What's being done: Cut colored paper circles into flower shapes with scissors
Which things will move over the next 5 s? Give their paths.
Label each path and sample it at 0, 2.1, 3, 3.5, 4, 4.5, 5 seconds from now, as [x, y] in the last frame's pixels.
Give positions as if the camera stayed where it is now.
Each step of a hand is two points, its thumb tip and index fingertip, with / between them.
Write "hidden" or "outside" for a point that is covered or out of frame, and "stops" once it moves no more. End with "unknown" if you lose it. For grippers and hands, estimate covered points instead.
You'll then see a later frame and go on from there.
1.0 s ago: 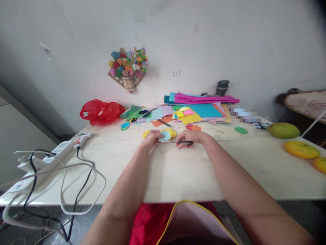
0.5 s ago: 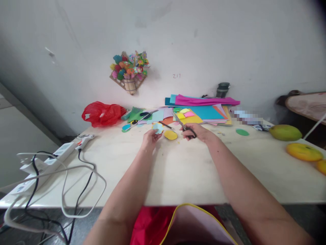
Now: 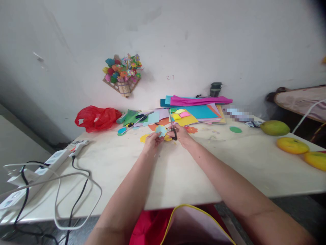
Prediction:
black-handled scissors: [173, 127] [176, 128] [170, 136] stops
left hand: [161, 133]/[159, 134] [156, 133]/[156, 132] [155, 133]/[155, 131] [156, 133]/[153, 133] [156, 133]/[154, 133] [156, 133]/[154, 130] [155, 133]/[154, 130]
right hand: [167, 134]/[170, 128] [172, 134]/[173, 131] [164, 140]/[169, 142] [163, 139]/[168, 141] [162, 138]/[166, 140] [163, 140]/[167, 141] [163, 141]/[167, 141]

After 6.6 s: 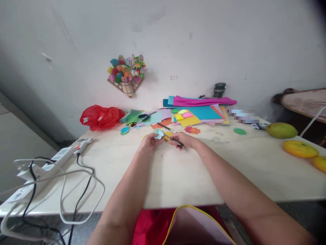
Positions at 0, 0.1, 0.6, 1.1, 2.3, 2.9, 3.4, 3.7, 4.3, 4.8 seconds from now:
light blue paper flower: [159, 134] [159, 134] [159, 134] [169, 142] [156, 132] [160, 134] stops
black-handled scissors: [173, 140] [173, 139] [184, 134] [173, 133] [180, 139] [177, 141] stops
left hand: [158, 136]/[159, 131] [158, 136]/[160, 132] [158, 136]/[160, 133] [168, 142]/[168, 141] [154, 133]/[153, 131] [158, 134]/[157, 132] stops
right hand: [167, 144]/[171, 143] [167, 144]/[171, 143] [180, 138]/[184, 140] [171, 139]/[170, 131] [178, 145]/[179, 145] [173, 148]/[176, 147] stops

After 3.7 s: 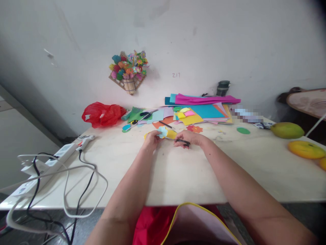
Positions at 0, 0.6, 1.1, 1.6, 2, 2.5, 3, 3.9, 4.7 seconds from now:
light blue paper flower: [162, 132] [162, 132] [163, 132] [157, 129] [160, 128] [165, 128] [164, 128] [161, 128] [158, 127]
black-handled scissors: [177, 141] [177, 140] [178, 140] [182, 140] [177, 126] [176, 127] [176, 126] [177, 129] [171, 135]
right hand: [173, 147]/[176, 146] [173, 146]/[175, 145] [174, 146]/[176, 146] [181, 146]/[182, 146] [171, 132]/[174, 127] [169, 133]/[172, 127] [169, 133]/[171, 128] [171, 129]/[174, 131] [165, 136]/[169, 140]

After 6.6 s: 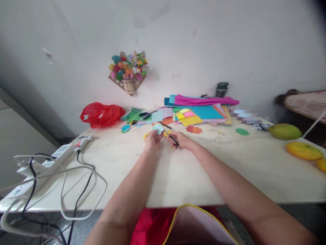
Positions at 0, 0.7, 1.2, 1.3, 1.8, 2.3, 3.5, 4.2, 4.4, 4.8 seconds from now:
light blue paper flower: [158, 128] [158, 129] [158, 130] [158, 130] [158, 130] [159, 131] [162, 130] [168, 133] [169, 136] [169, 137]
black-handled scissors: [171, 136] [171, 137] [172, 138] [172, 138] [172, 138] [173, 138] [177, 127] [176, 129] stops
left hand: [158, 131]/[156, 130] [157, 131]/[156, 129] [157, 132]/[157, 129] [157, 132]/[157, 129] [157, 132]/[157, 129] [157, 132]/[157, 129] [161, 132]/[159, 131] [168, 134]/[166, 133] [169, 137]/[168, 136] [169, 137]/[168, 137]
right hand: [165, 140]/[168, 140] [165, 141]/[170, 140] [166, 142]/[170, 140] [166, 142]/[170, 140] [168, 143]/[170, 141] [168, 143]/[170, 141] [170, 133]/[174, 129] [170, 135]/[172, 128] [172, 138]/[172, 131] [171, 138]/[172, 131]

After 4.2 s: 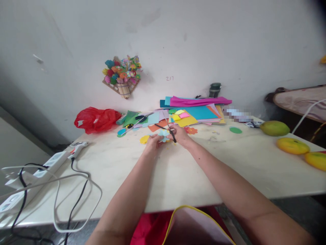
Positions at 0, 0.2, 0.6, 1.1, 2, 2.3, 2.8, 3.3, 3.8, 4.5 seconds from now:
light blue paper flower: [164, 135] [165, 139] [165, 139] [158, 131] stops
left hand: [164, 137]/[162, 135] [165, 139]/[164, 138] [165, 139]/[164, 139] [159, 132]/[157, 131] stops
right hand: [166, 137]/[168, 130] [168, 140]/[167, 133] [167, 140]/[167, 133] [166, 136]/[169, 139] [167, 137]/[169, 141] [166, 138]/[169, 142] [165, 137]/[168, 140] [165, 136]/[167, 140] [163, 135]/[165, 140] [161, 135]/[163, 139]

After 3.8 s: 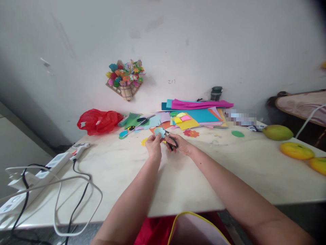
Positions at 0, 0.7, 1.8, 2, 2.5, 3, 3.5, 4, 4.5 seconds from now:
light blue paper flower: [159, 133] [159, 133] [158, 133] [160, 134] [168, 144] [166, 139] [159, 136] [159, 138] [160, 140]
black-handled scissors: [169, 138] [168, 137] [169, 136] [175, 131] [175, 134] [174, 133] [180, 136] [183, 144] [180, 146]
left hand: [161, 132]/[159, 138] [160, 133]/[159, 138] [159, 132]/[158, 136] [161, 133]/[159, 135] [169, 144]/[168, 144] [167, 141]/[165, 139] [160, 137]/[159, 136] [159, 139]/[157, 138] [160, 140]/[158, 139]
right hand: [164, 138]/[167, 142] [163, 138]/[165, 142] [162, 137]/[166, 139] [169, 133]/[171, 135] [171, 140]/[171, 134] [168, 138]/[171, 133] [174, 139]/[178, 140] [182, 150]/[183, 149] [179, 153]/[180, 152]

